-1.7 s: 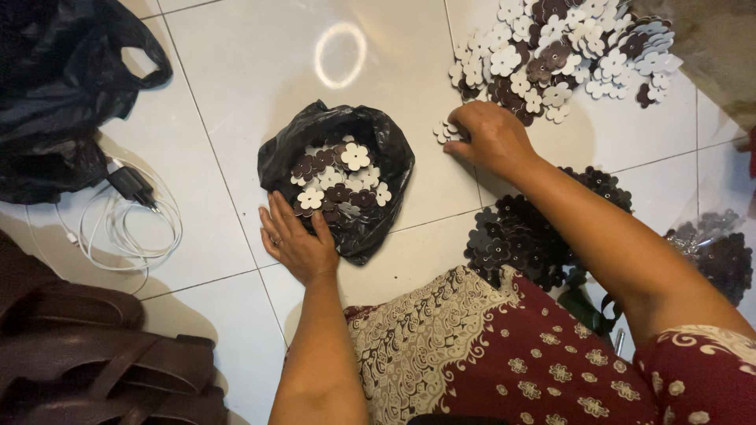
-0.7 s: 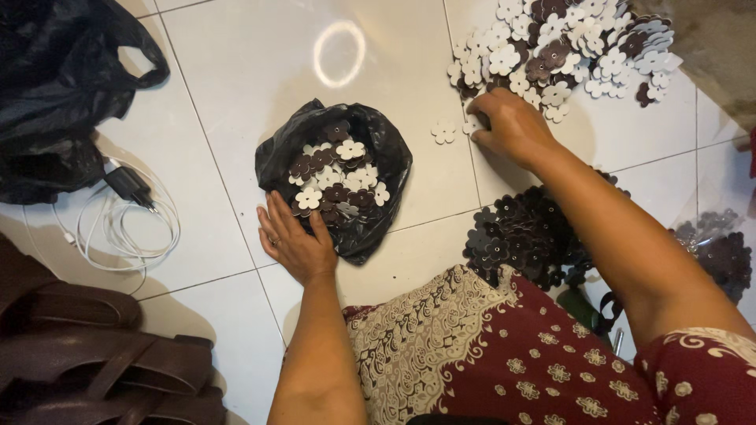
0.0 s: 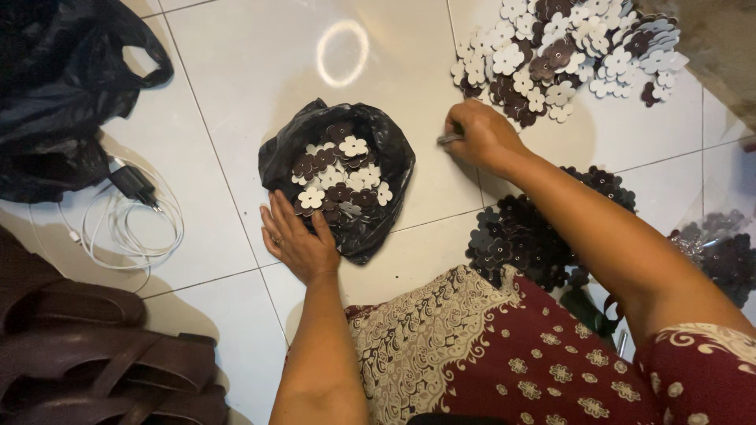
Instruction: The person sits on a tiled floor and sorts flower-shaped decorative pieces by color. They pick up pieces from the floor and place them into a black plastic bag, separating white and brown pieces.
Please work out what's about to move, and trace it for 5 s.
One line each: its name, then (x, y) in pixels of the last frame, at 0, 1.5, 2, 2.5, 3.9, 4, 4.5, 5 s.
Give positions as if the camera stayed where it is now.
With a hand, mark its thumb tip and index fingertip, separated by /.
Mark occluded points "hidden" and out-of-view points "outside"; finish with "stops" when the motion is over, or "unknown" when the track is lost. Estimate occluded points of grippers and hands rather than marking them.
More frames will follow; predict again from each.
small stack of white flower pieces: hidden hidden (469, 126) (468, 138) (344, 171) (344, 171) hidden hidden
right hand: (445, 144)/(451, 132) (504, 182)/(495, 142) (474, 135)/(463, 109) (478, 131)/(478, 119) (458, 144)/(461, 136) (459, 143)/(461, 137) (445, 121)/(447, 105) (459, 146)/(463, 124)

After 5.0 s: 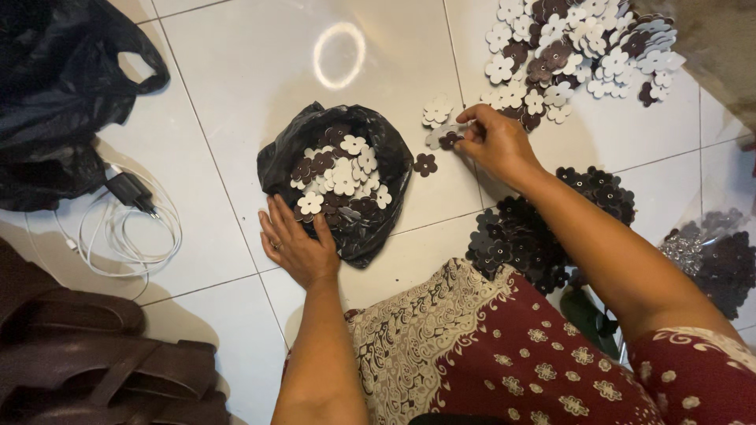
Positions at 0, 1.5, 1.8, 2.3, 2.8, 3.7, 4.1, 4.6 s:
small stack of white flower pieces: hidden (435, 139) (435, 139) (441, 140) (380, 169) (354, 168) hidden hidden
small stack of flower pieces: hidden hidden hidden hidden hidden (437, 123) (351, 189) hidden
right hand: (458, 148)/(461, 126) (436, 117)/(449, 88) (431, 122)/(437, 103) (439, 149)/(439, 129) (423, 148)/(419, 126) (430, 135)/(440, 118) (420, 134)/(423, 117) (469, 116)/(476, 101)

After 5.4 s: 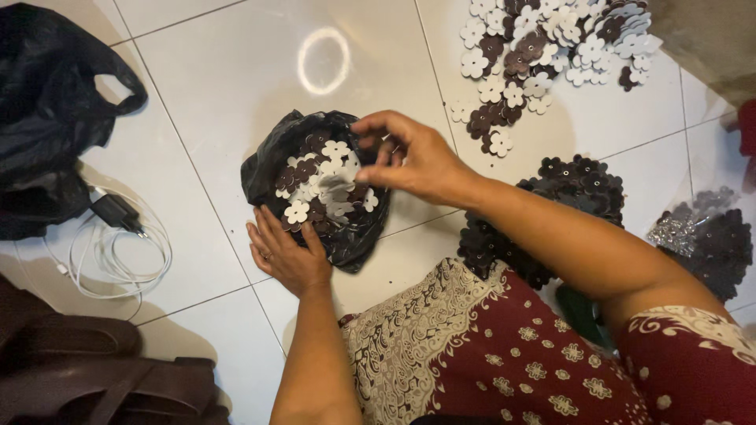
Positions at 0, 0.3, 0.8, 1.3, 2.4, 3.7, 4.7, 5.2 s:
small stack of brown flower pieces: (482, 120) (482, 114) (485, 122) (482, 134) (293, 173) hidden hidden hidden
right hand: (370, 179)/(365, 136) (469, 122)/(474, 99) (492, 124)/(498, 110) (478, 145)/(489, 123) (506, 157)/(517, 132) (454, 115)/(459, 84) (512, 95)/(520, 76) (501, 96)/(500, 82)

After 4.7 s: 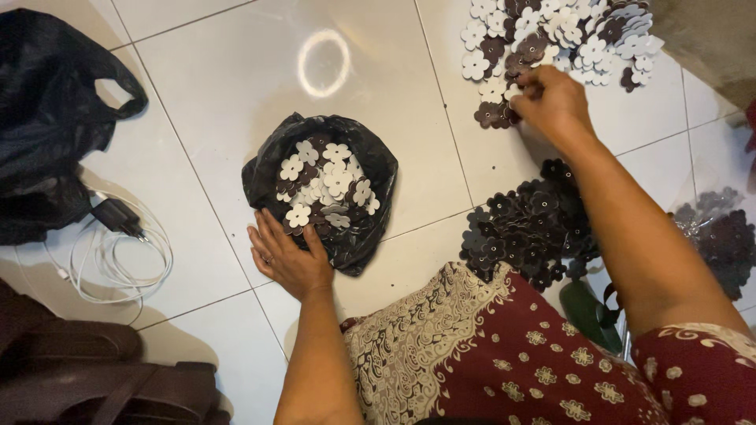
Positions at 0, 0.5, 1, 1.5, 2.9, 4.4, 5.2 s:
small open black plastic bag of flower pieces: (321, 192) (321, 192) (321, 192) (324, 192) (343, 180) (267, 180) (269, 182)
pile of white and brown flower pieces: (553, 42) (553, 42) (553, 42) (553, 42) (539, 44) (504, 55) (475, 61)
small stack of brown flower pieces: (494, 114) (493, 112) (482, 120) (343, 195) hidden hidden hidden
left hand: (308, 221)/(263, 209) (308, 221)/(264, 209) (313, 220)/(268, 208) (312, 222)/(270, 209) (290, 201)/(249, 186) (221, 236)/(200, 225) (255, 264)/(221, 259)
right hand: (512, 97)/(521, 77) (502, 98)/(501, 83) (474, 133)/(486, 115) (385, 161)/(390, 120) (484, 75)/(513, 43) outside (450, 112)/(457, 81)

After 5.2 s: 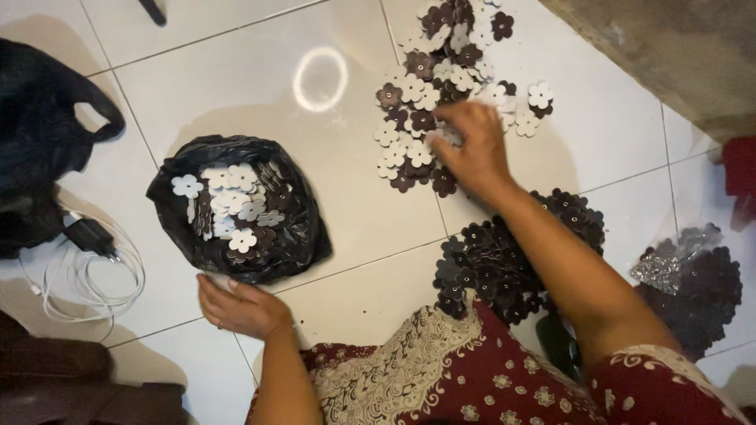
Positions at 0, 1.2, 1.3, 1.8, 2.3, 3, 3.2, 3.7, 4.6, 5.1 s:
small stack of flower pieces: hidden (408, 158) (393, 163) hidden hidden hidden hidden hidden hidden hidden
white and brown flower pieces: hidden hidden hidden (394, 163) (394, 163) (388, 176) (300, 205) hidden hidden hidden
left hand: (232, 284)/(198, 277) (260, 271)/(218, 262) (260, 273)/(218, 263) (257, 273)/(216, 264) stops
right hand: (428, 139)/(435, 109) (402, 164)/(411, 149) (389, 171)/(396, 156) (393, 126)/(393, 111) (396, 142)/(399, 118) (381, 186)/(384, 171) (334, 202)/(333, 174) (428, 182)/(428, 149) (434, 174)/(435, 150) (435, 177)/(432, 150)

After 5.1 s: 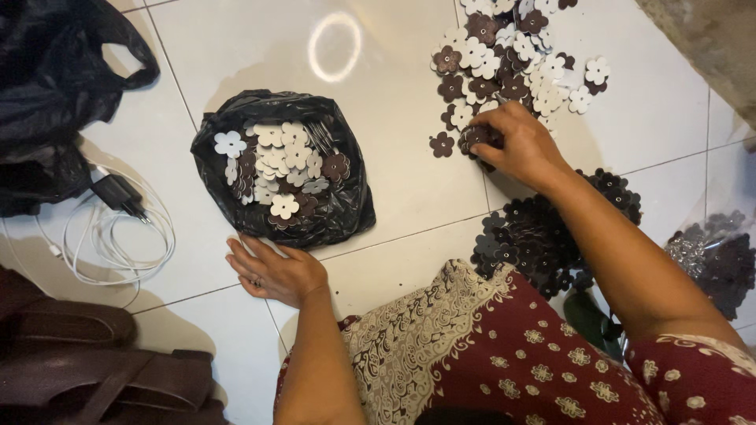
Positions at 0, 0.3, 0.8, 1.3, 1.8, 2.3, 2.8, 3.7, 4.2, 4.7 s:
small stack of brown flower pieces: (476, 139) (480, 149) (476, 137) (474, 150) (423, 165) hidden hidden hidden hidden hidden
brown flower piece: (442, 144) (442, 144) (442, 144) (442, 144) (442, 144) (442, 144) (444, 143) (305, 171) (276, 173) (276, 173)
small stack of brown flower pieces: hidden hidden hidden hidden hidden hidden hidden (492, 157) (497, 153) (504, 148)
right hand: (476, 152)/(475, 124) (480, 159)/(487, 145) (486, 141)/(485, 127) (487, 154)/(486, 145) (439, 174)/(441, 153) (436, 132)/(436, 116) (455, 150)/(460, 138) (381, 174)/(376, 134) (496, 160)/(510, 141) (502, 150)/(509, 141)

